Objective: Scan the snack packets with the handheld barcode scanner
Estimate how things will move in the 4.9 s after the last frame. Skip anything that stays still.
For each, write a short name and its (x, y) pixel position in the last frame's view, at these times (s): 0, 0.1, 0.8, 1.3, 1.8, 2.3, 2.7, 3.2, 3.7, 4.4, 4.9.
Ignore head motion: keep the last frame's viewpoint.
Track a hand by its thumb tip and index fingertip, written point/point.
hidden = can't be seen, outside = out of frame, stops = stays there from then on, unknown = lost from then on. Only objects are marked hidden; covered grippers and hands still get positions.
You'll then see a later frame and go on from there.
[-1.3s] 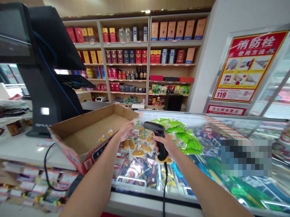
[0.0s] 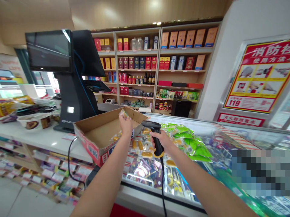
black handheld barcode scanner: (156, 136) (153, 135) (172, 141) (172, 140) (169, 143) (168, 144) (168, 144) (155, 137) (154, 135) (164, 139) (160, 144)
small clear yellow snack packet: hidden hidden hidden hidden (145, 124) (147, 126) (147, 127) (127, 113) hidden hidden hidden
left hand: (126, 116)/(121, 111) (123, 117)/(116, 112) (138, 128)/(143, 130) (149, 135)/(152, 129) (147, 127)/(147, 125) (149, 126)/(148, 124) (149, 127)/(148, 124) (131, 116)/(128, 112) (137, 129)/(142, 127) (144, 128)/(145, 130) (141, 129)/(143, 130)
right hand: (149, 133)/(152, 137) (146, 133)/(148, 136) (165, 137)/(166, 140) (166, 137)/(167, 140) (163, 140)/(163, 141) (161, 143)/(163, 146) (160, 144)/(163, 148) (148, 135)/(151, 138) (148, 133)/(150, 137) (158, 137)/(158, 139) (153, 143)/(155, 145)

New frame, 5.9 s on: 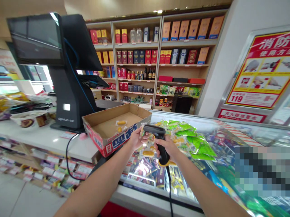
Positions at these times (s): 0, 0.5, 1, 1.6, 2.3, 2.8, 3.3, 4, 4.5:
black handheld barcode scanner: (160, 141) (139, 129) (159, 136) (166, 138) (164, 142) (164, 143) (161, 141) (142, 132) (166, 140)
small clear yellow snack packet: hidden hidden hidden (146, 126) (142, 125) (143, 125) (139, 120) hidden hidden
left hand: (143, 126)/(144, 130) (107, 113)/(118, 109) (134, 140)/(136, 139) (148, 132)/(149, 125) (144, 127)/(143, 119) (144, 127)/(143, 119) (140, 122)/(138, 113) (122, 120)/(122, 112) (150, 156)/(148, 148)
right hand: (153, 139)/(155, 142) (131, 127)/(135, 131) (152, 134)/(154, 136) (159, 137)/(160, 139) (156, 141)/(159, 144) (157, 142)/(160, 146) (154, 140)/(156, 141) (134, 131)/(138, 134) (159, 137)/(161, 140)

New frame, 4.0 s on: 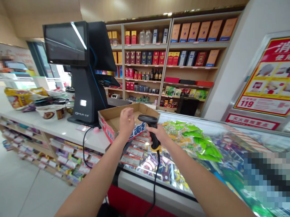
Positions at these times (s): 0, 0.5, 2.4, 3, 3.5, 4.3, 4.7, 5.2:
black handheld barcode scanner: (153, 129) (174, 138) (171, 145) (168, 139) (147, 129) (183, 136) (184, 135) (179, 142)
small clear yellow snack packet: hidden hidden (150, 127) (148, 120) hidden hidden hidden hidden
left hand: (133, 117)/(135, 110) (158, 153)/(156, 145) (152, 125)/(152, 124) (151, 120)/(150, 117) unknown
right hand: (146, 128)/(149, 131) (168, 135)/(170, 138) (164, 144)/(166, 147) (162, 136)/(162, 138) (141, 127)/(144, 131) (176, 133)/(178, 137) (176, 132)/(178, 137) (171, 141)/(174, 143)

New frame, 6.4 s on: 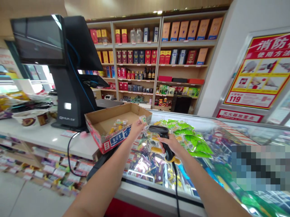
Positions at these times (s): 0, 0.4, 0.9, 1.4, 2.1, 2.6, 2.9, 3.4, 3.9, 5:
black handheld barcode scanner: (165, 139) (143, 128) (154, 133) (180, 131) (174, 135) (173, 136) (173, 136) (153, 129) (153, 130) (174, 137)
small clear yellow snack packet: (143, 121) (115, 109) hidden hidden hidden hidden hidden hidden hidden hidden
small clear yellow snack packet: hidden hidden hidden hidden (153, 123) (155, 123) (154, 123) (131, 110) hidden hidden
left hand: (148, 123)/(145, 123) (118, 111)/(117, 110) (132, 115)/(129, 107) unknown
right hand: (157, 137)/(159, 140) (135, 127)/(140, 131) (147, 131)/(151, 134) (173, 128)/(174, 131) (167, 132)/(168, 135) (166, 133)/(168, 138) (166, 133)/(168, 138) (145, 127)/(149, 131) (146, 128)/(149, 131) (167, 134)/(168, 139)

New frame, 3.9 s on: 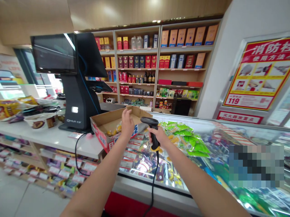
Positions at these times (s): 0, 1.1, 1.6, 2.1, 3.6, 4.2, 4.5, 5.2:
black handheld barcode scanner: (154, 131) (173, 137) (171, 139) (170, 139) (170, 135) (177, 137) (176, 136) (174, 139)
left hand: (130, 118)/(132, 111) (154, 129)/(153, 125) (157, 131)/(155, 124) (157, 131)/(155, 124) (153, 127)/(154, 121) (158, 133)/(155, 130) (160, 131)/(156, 130) (153, 130)/(147, 129)
right hand: (147, 129)/(150, 132) (166, 134)/(168, 139) (165, 136)/(167, 142) (164, 136)/(166, 141) (163, 132)/(166, 135) (171, 134)/(172, 138) (170, 134)/(172, 140) (169, 136)/(168, 138)

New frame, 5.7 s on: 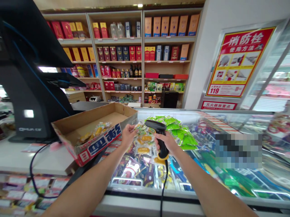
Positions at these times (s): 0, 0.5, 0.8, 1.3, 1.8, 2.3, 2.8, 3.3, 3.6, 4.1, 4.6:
black handheld barcode scanner: (160, 136) (159, 138) (150, 136) (132, 132) (163, 130) (161, 135) (156, 140) (156, 141) (155, 141) (141, 131) (133, 130)
small clear yellow snack packet: (137, 127) (136, 125) (122, 112) hidden hidden hidden hidden hidden hidden hidden hidden
small clear yellow snack packet: hidden hidden hidden hidden hidden (133, 131) (133, 121) (136, 125) (135, 123) (117, 110) hidden
left hand: (140, 129)/(133, 129) (138, 128)/(133, 128) (121, 117)/(116, 117) (103, 114)/(105, 111) (134, 133)/(136, 130) (135, 135)/(133, 133) (135, 123)/(131, 123) (138, 125)/(133, 125) (138, 124)/(133, 124) (118, 113)/(115, 113) (105, 112)/(103, 106)
right hand: (154, 134)/(156, 138) (152, 136)/(152, 136) (143, 135)/(144, 135) (123, 131)/(128, 134) (156, 128)/(158, 132) (155, 133)/(155, 135) (149, 141)/(151, 143) (148, 140)/(152, 146) (147, 140)/(150, 144) (134, 131)/(137, 133) (125, 128)/(130, 131)

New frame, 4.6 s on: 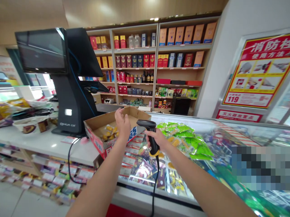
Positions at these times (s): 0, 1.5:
black handheld barcode scanner: (151, 134) (175, 140)
left hand: (126, 116)/(126, 110) (156, 136)/(153, 132)
right hand: (145, 131)/(148, 134) (168, 138)/(169, 141)

